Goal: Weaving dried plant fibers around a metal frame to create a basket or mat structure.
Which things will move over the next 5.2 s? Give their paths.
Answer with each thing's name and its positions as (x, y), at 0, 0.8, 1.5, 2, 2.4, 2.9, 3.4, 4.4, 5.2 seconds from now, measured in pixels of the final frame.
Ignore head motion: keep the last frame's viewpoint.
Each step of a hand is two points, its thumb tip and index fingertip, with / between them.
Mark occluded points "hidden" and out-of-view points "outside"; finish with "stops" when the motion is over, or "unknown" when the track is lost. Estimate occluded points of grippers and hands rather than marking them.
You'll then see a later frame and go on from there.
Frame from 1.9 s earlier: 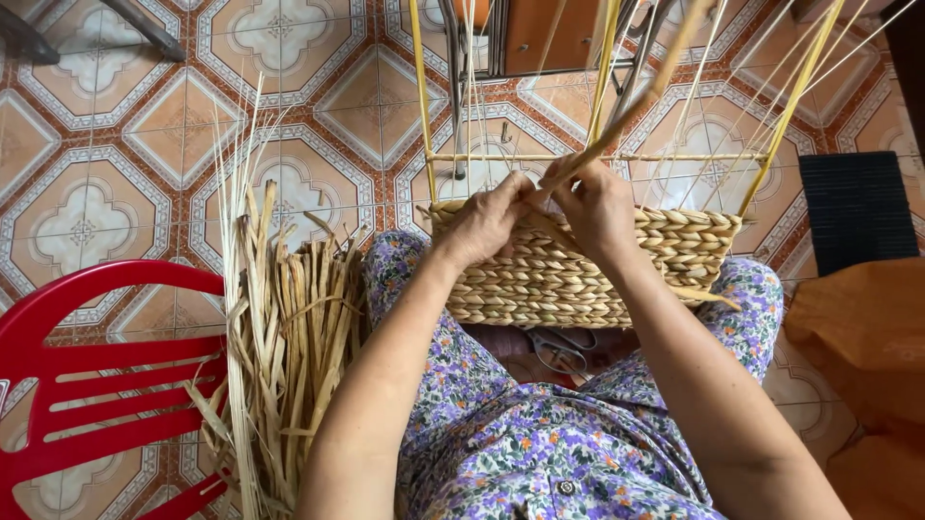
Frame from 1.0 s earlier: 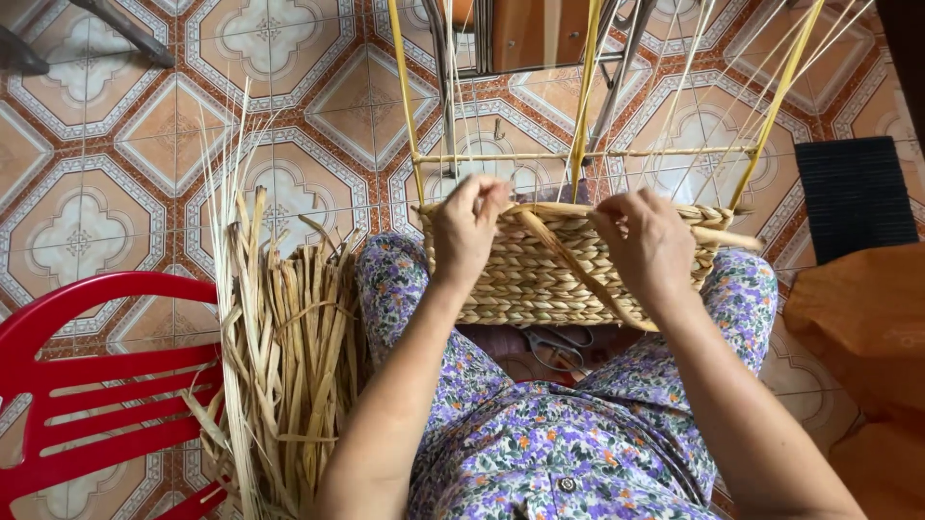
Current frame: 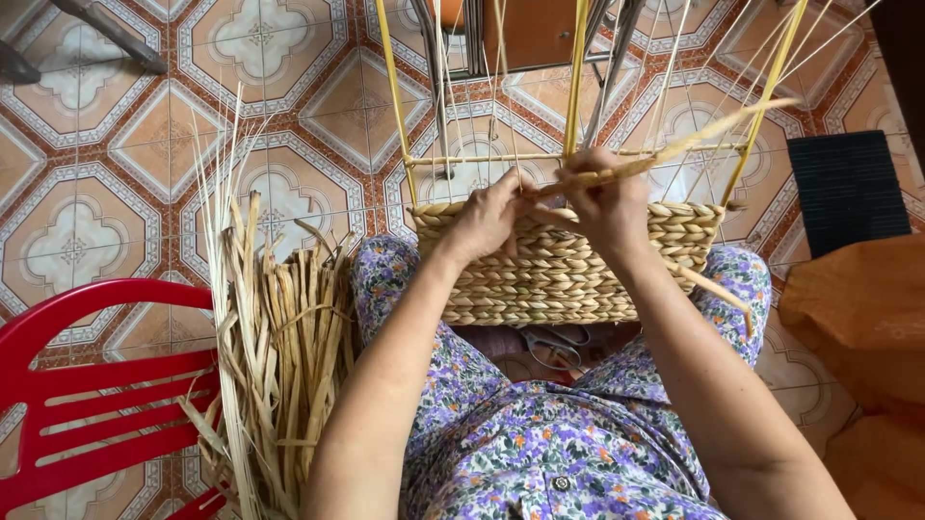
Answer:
dried fiber strand: (665, 153) (593, 213) (676, 155) (548, 161) (562, 145) (549, 163) (599, 236) (654, 233) (603, 230)
dried fiber strand: (687, 274) (599, 290) (697, 249) (671, 246) (673, 249) (590, 220) (617, 208) (601, 226) (622, 212)
left hand: (519, 202)/(534, 191) (552, 192)/(555, 194) (561, 218)/(557, 214) (553, 192)/(548, 188) (551, 185)/(551, 184) (531, 226)/(567, 190) (557, 188)/(549, 187) (568, 196)/(572, 194) (579, 178)/(582, 180)
right hand: (557, 180)/(565, 180) (608, 219)/(630, 219) (594, 189)/(600, 185) (588, 193)/(578, 175) (577, 174)/(576, 169) (603, 182)/(594, 170) (658, 212)/(661, 206) (595, 187)/(592, 177) (622, 232)/(638, 219)

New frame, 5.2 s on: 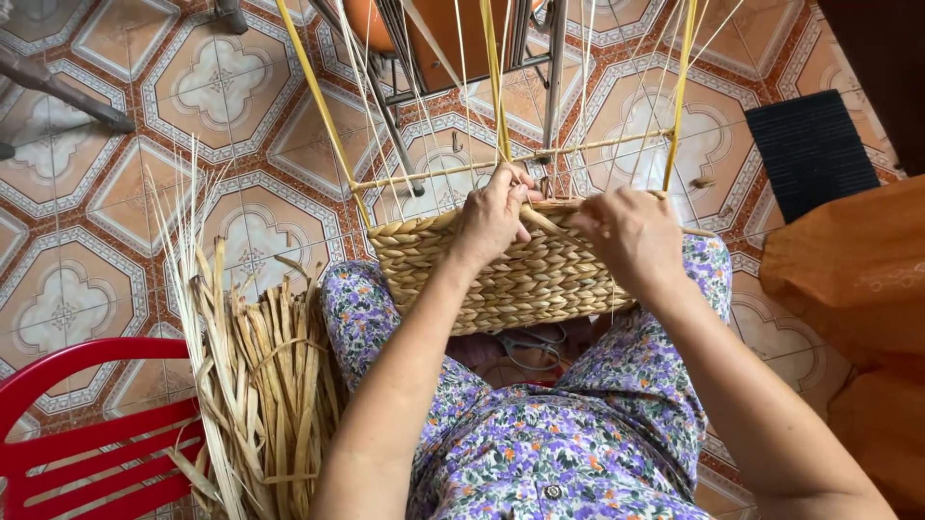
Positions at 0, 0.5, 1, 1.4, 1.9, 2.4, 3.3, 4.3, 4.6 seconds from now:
dried fiber strand: (556, 227) (618, 144) (612, 192) (585, 202) (591, 205) (631, 204) (662, 162) (611, 169) (620, 166)
dried fiber strand: (571, 207) (683, 204) (567, 219) (582, 222) (573, 218) (570, 200) (601, 213) (688, 210) (598, 204)
left hand: (524, 179)/(529, 181) (536, 197)/(531, 196) (545, 197)/(545, 195) (549, 189)/(553, 193) (554, 186)/(548, 185) (552, 196)/(554, 192) (573, 198)/(585, 193) (567, 196)/(567, 195) (578, 184)/(575, 184)
right hand: (573, 226)/(588, 211) (566, 199)/(563, 185) (570, 204)/(562, 186) (597, 202)/(617, 199) (591, 227)/(601, 220) (573, 192)/(576, 181) (610, 200)/(621, 187) (600, 202)/(593, 191) (603, 197)/(606, 190)

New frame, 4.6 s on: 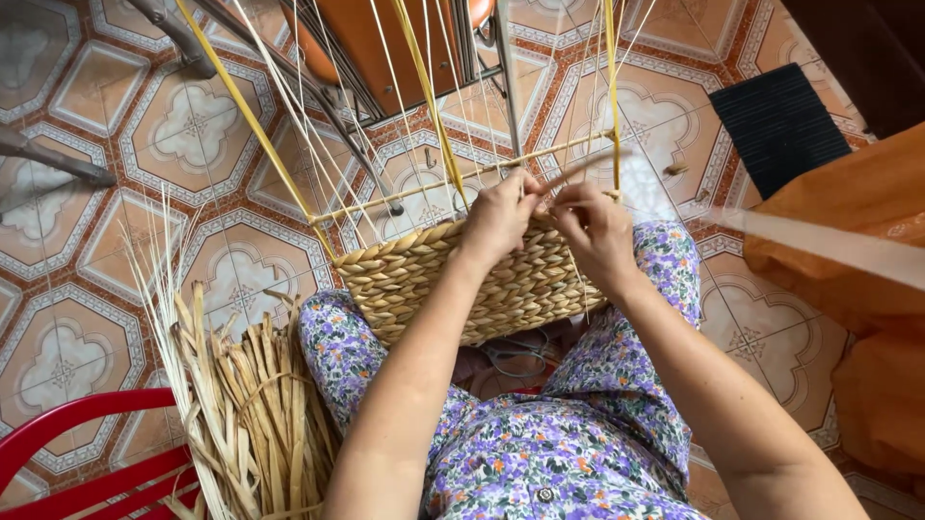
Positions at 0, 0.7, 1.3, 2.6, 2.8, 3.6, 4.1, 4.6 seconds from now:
woven basket panel on metal frame: (480, 272) (482, 270) (484, 273) (479, 269) (479, 266) (479, 266) (484, 268) (504, 266)
dried fiber strand: (575, 170) (581, 198) (597, 158) (586, 218) (597, 188) (610, 185) (607, 191) (628, 180)
dried fiber strand: (556, 211) (576, 226) (581, 208) (602, 188) (596, 204) (608, 223) (611, 216) (611, 216)
left hand: (539, 192)/(536, 192) (540, 194)/(522, 189) (555, 198)/(551, 197) (566, 181)/(560, 177) (576, 201)/(578, 193) (587, 184)/(591, 181) (557, 190)/(555, 163) (202, 384)/(193, 374)
right hand: (561, 203)/(563, 197) (589, 204)/(605, 189) (580, 191)/(567, 171) (594, 225)/(606, 215) (615, 192)/(607, 178) (610, 190)/(629, 178) (623, 189)/(636, 192) (651, 178)/(646, 181)

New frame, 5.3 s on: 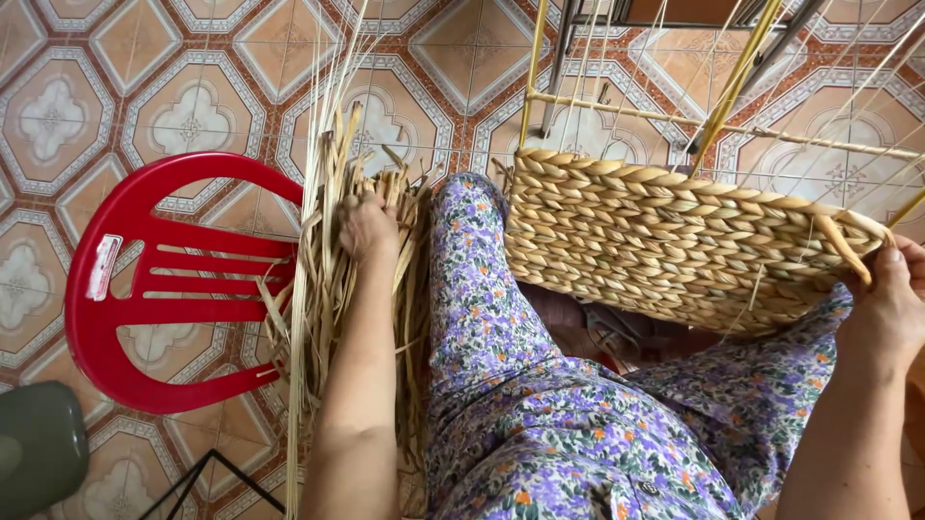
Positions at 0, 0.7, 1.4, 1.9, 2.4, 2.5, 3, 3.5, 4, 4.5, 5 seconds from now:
dried fiber strand: (874, 231) (890, 235) (899, 235) (881, 211) hidden hidden hidden hidden (878, 229) (910, 233) (910, 233)
dried fiber strand: (844, 248) (844, 248) (845, 256) (864, 257) outside (865, 240) outside (895, 234) (911, 251) stops
long dried fiber strand: (364, 209) (569, 116) (771, 174) (913, 215) (887, 217) (896, 210) (921, 235) (914, 215) (885, 241) stops
long dried fiber strand: hidden hidden (410, 294) (410, 294) (410, 294) (410, 294) (410, 294) (410, 294) (410, 294) (423, 275) (575, 310)
left hand: (391, 210)/(380, 207) (543, 129)/(550, 118) (798, 220)/(799, 210) (811, 208)/(821, 195) (813, 212)/(809, 203) (817, 196)/(809, 187) (825, 213)/(820, 206) (820, 204)/(818, 207) (757, 209)/(775, 168) (441, 279)/(424, 275) (696, 282)/(687, 276)
right hand: (894, 258)/(881, 250) outside unknown

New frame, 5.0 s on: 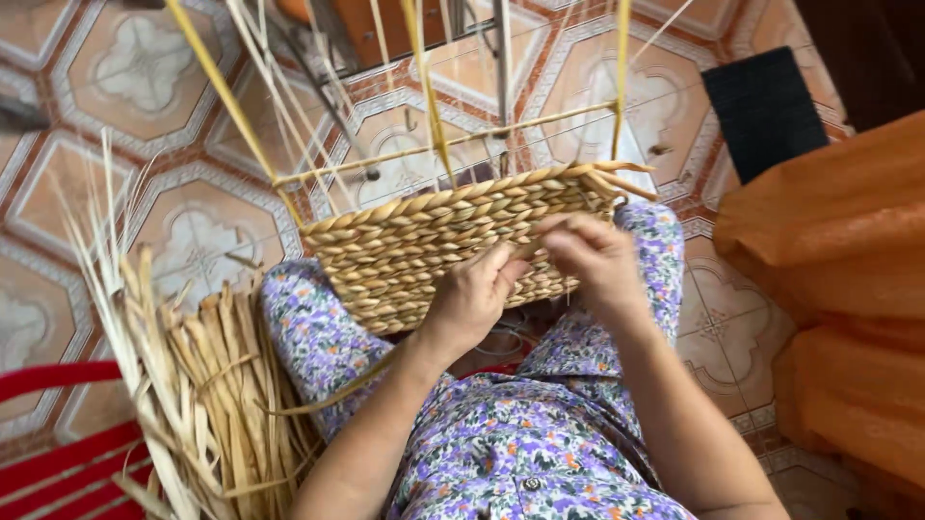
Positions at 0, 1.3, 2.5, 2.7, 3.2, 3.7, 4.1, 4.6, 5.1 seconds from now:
long dried fiber strand: (601, 183) hidden (699, 200) (672, 192) (613, 176) (631, 179) (672, 193) stops
long dried fiber strand: (419, 347) (726, 172) (684, 53) (607, 106) (702, 108) (588, 180) (645, 135) (704, 149) (828, 161)
left hand: (516, 265)/(508, 263) (593, 170)/(588, 164) (605, 168)/(593, 171) (596, 149)/(590, 161) (595, 149)/(593, 151) (587, 143)/(590, 138) (570, 96)/(568, 92) (613, 162)/(624, 154) (624, 163)/(622, 163)
right hand: (561, 236)/(556, 228) (602, 169)/(611, 159) (613, 140)/(621, 127) (619, 139)/(619, 123) (614, 141)/(610, 138) (635, 130)/(627, 122) (676, 114)/(671, 116) (749, 137)/(735, 137) (902, 130)/(856, 138)

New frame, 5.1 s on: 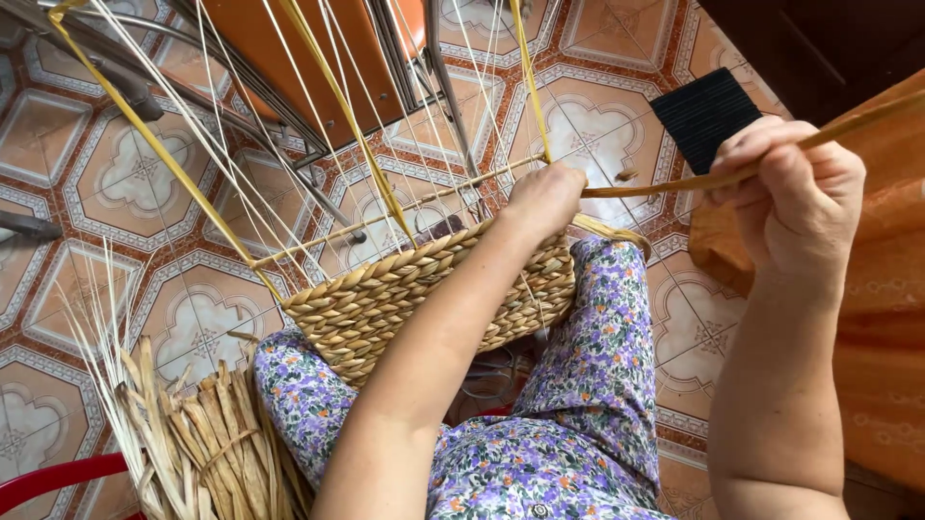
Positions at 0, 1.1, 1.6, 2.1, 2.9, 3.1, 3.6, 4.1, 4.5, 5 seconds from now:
long dried fiber strand: (610, 231) (620, 234) (608, 206) (599, 193) (596, 189) (621, 188) (414, 193) (442, 215) (425, 209) (419, 190)
long dried fiber strand: (737, 173) (549, 180) (482, 123) (545, 201) (483, 282) (693, 228) (509, 346) (500, 339) (500, 332) (494, 355)
left hand: (573, 192)/(572, 191) (537, 190)/(540, 179) (538, 167)/(536, 172) (568, 214)/(551, 197) (517, 258)/(510, 208) (550, 225)/(553, 204) (531, 250)/(544, 237) (523, 252)/(540, 237) (525, 255)/(540, 237) (528, 192)/(532, 193)
right hand: (779, 144)/(745, 155) (561, 187)/(558, 182) (565, 199)/(545, 182) (568, 195)/(555, 174) (555, 197)/(553, 180) (581, 195)/(574, 166) (580, 183)/(557, 161) (566, 194)/(552, 179) (547, 195)/(542, 187) (545, 174)/(546, 168)

